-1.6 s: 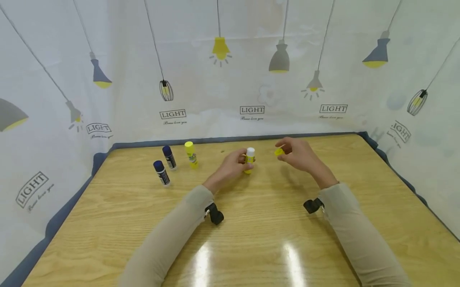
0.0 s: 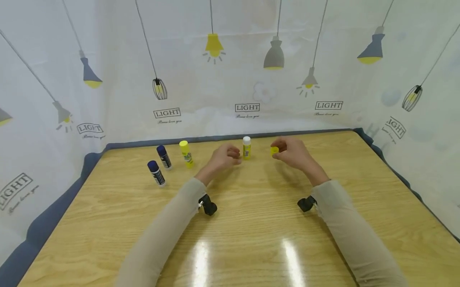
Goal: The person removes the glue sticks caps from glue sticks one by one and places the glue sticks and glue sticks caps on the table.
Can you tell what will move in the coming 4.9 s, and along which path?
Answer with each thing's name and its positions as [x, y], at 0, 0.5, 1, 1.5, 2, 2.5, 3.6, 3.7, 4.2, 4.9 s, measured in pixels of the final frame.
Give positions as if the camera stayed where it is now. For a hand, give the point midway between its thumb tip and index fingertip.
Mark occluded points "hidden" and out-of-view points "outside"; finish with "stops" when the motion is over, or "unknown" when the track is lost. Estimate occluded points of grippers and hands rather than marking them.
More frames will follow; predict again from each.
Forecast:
yellow glue stick cap: [275, 151] [269, 151] [267, 154] stops
yellow glue stick: [186, 155] [186, 155] [186, 155] [186, 155] [186, 155] [186, 154] [207, 161] [210, 162] [225, 167] [242, 175]
yellow glue stick cap: [184, 145] [184, 145] [184, 145] [184, 145] [184, 145] [184, 145] [207, 149] [210, 150] [228, 157] [248, 164]
left hand: [241, 155] [219, 162] [203, 160] [190, 153] [184, 156] [184, 151] [212, 157] [216, 158] [230, 165] [247, 173]
right hand: [270, 151] [266, 151] [265, 154] [265, 152] [269, 151] [274, 154] [260, 158] [258, 159] [248, 160] [242, 162]

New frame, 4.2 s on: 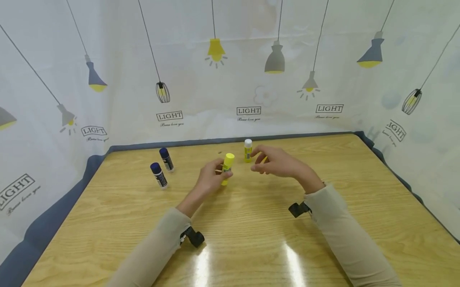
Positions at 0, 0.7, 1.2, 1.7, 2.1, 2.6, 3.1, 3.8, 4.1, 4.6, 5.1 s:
yellow glue stick: [227, 169] [244, 177] [245, 179] [245, 180] [243, 181] stops
yellow glue stick cap: [229, 159] [250, 166] [252, 169] [253, 170] [252, 170] stops
left hand: [232, 167] [249, 175] [250, 179] [250, 181] [249, 182] [247, 180] stops
right hand: [250, 162] [244, 164] [246, 172] [246, 173] [246, 173] [247, 173] [246, 172] stops

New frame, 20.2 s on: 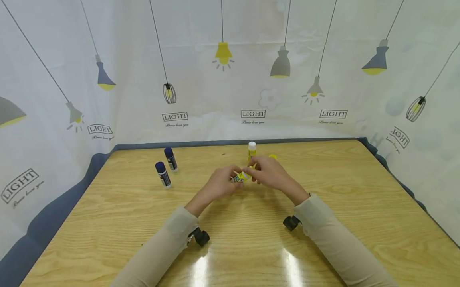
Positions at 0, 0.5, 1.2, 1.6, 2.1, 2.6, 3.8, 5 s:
yellow glue stick: [239, 179] [238, 180] [238, 179] [240, 178] [240, 178] [239, 176] [222, 155] [217, 153]
yellow glue stick cap: [251, 169] [251, 169] [251, 168] [253, 167] [253, 165] [266, 153] [255, 156] [227, 157]
left hand: [243, 177] [241, 179] [241, 178] [243, 177] [243, 178] [243, 175] [224, 155] [206, 158]
right hand: [244, 168] [245, 169] [245, 168] [246, 166] [246, 165] [258, 155] [251, 155] [227, 158]

